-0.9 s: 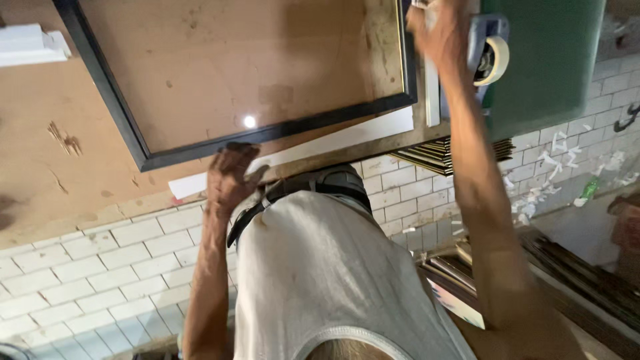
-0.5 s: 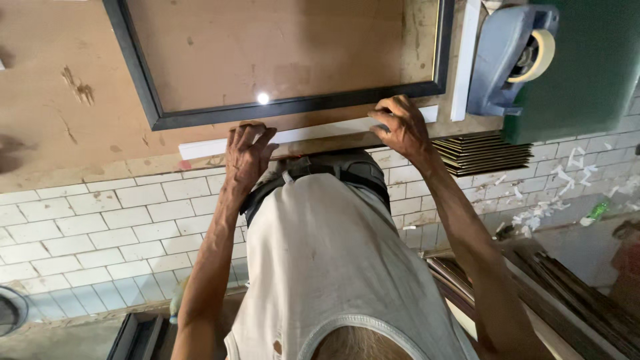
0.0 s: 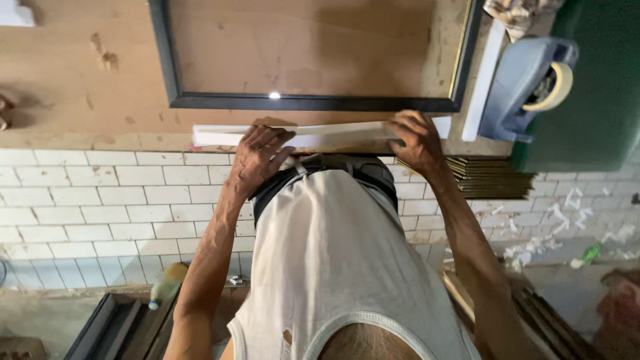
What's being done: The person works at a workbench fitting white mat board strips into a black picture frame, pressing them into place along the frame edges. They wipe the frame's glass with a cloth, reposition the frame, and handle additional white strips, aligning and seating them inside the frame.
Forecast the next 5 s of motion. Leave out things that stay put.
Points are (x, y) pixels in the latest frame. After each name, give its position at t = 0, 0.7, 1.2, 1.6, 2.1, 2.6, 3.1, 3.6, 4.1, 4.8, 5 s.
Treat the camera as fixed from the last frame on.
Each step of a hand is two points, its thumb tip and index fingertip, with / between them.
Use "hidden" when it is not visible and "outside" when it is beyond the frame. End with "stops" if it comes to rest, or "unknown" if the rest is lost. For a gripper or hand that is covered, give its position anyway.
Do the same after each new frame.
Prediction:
white mat board strip: (322, 133) (320, 93) (316, 92) (320, 92) (309, 86) stops
left hand: (290, 149)/(291, 134) (255, 97)/(254, 83) (214, 92)/(213, 84) (229, 102)/(227, 88) (282, 97)/(279, 83) (346, 92)/(342, 84) (330, 87)/(337, 87) (338, 87)/(342, 91) (357, 91)/(351, 93) (383, 103)/(384, 109) (394, 98)/(390, 108)
right hand: (393, 140)/(387, 125) (385, 101)/(380, 81) (462, 19)/outside (454, 31)/(456, 26) (394, 103)/(384, 98) (371, 118)/(363, 114) (354, 124)/(354, 110) (361, 105)/(361, 92) (353, 45)/(357, 44) outside outside

